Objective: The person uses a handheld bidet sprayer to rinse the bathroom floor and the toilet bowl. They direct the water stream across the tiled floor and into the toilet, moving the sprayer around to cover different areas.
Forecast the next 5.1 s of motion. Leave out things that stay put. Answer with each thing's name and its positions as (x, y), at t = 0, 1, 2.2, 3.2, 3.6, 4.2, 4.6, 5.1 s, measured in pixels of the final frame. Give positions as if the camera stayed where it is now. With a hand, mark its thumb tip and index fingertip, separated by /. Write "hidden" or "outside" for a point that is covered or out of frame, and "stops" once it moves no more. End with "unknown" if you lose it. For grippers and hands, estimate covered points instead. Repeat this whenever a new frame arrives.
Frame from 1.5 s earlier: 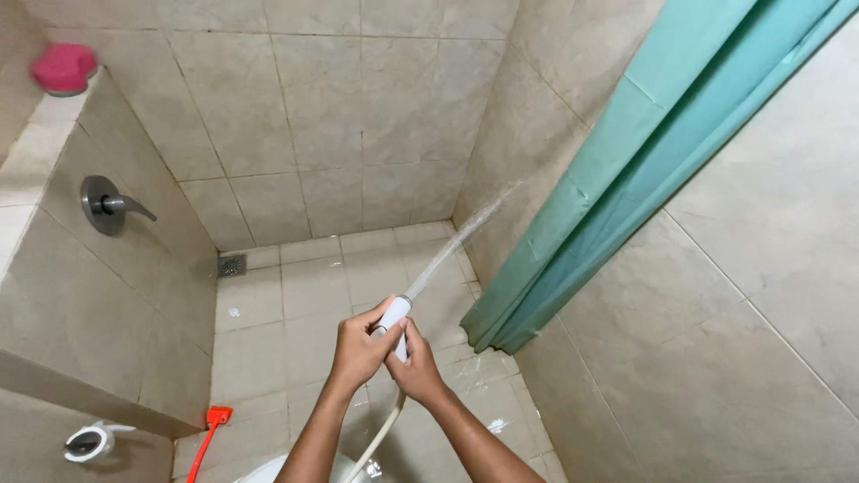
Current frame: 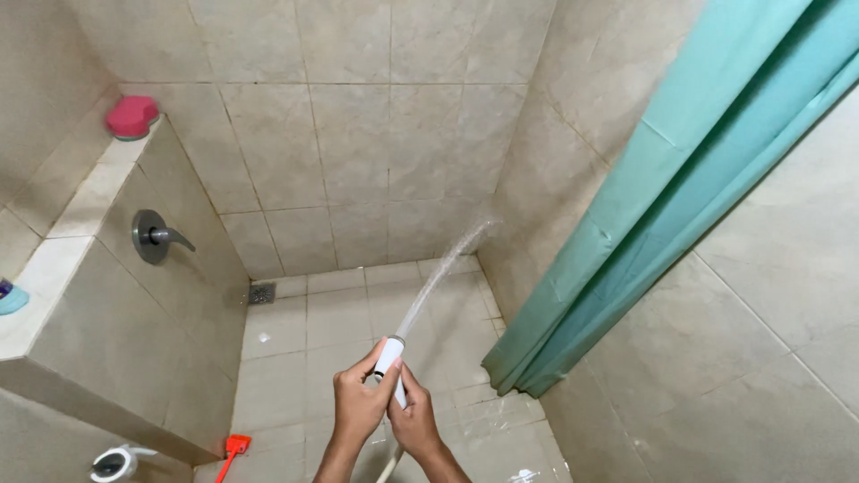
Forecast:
white handheld bidet sprayer: (392, 362) (305, 395) (296, 392) (207, 402) (115, 447) outside outside (110, 453)
left hand: (397, 362)/(383, 339) (304, 391)/(291, 362) (296, 388)/(284, 359) (204, 402)/(183, 373) (109, 447)/(81, 421) outside outside (106, 449)/(80, 424)
right hand: (390, 389)/(388, 358) (296, 432)/(307, 380) (289, 424)/(299, 378) (211, 437)/(205, 385) outside/(102, 428) outside outside outside/(104, 435)

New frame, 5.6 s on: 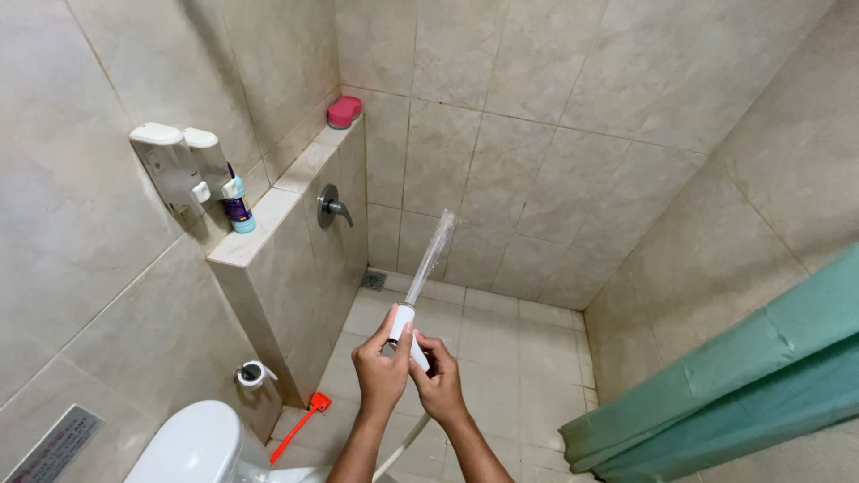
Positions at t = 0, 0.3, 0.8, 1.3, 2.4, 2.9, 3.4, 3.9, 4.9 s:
white handheld bidet sprayer: (407, 331) (388, 337) (387, 343) (421, 346) (535, 364) (556, 367) (571, 373) (573, 377) (537, 363)
left hand: (408, 327)/(395, 304) (387, 334)/(374, 311) (387, 343)/(373, 317) (422, 346)/(411, 319) (543, 359)/(538, 336) (564, 363)/(561, 341) (580, 368)/(577, 347) (583, 372)/(580, 353) (540, 363)/(531, 326)
right hand: (407, 358)/(412, 337) (392, 364)/(396, 341) (392, 371)/(396, 347) (423, 375)/(428, 350) (522, 391)/(535, 371) (541, 395)/(554, 376) (553, 401)/(570, 384) (549, 401)/(568, 383) (525, 385)/(538, 359)

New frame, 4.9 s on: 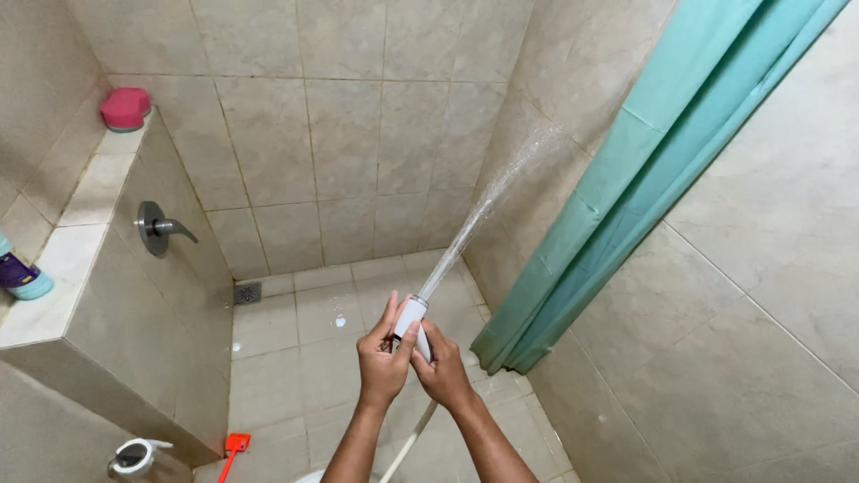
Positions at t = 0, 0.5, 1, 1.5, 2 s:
white handheld bidet sprayer: (413, 323) (386, 331) (380, 332) (356, 337) (314, 345)
left hand: (415, 324)/(396, 291) (386, 333)/(377, 304) (381, 335)/(372, 307) (355, 340)/(345, 311) (312, 349)/(300, 319)
right hand: (410, 348)/(414, 318) (385, 356)/(388, 331) (379, 359)/(381, 330) (358, 363)/(358, 338) (320, 373)/(314, 337)

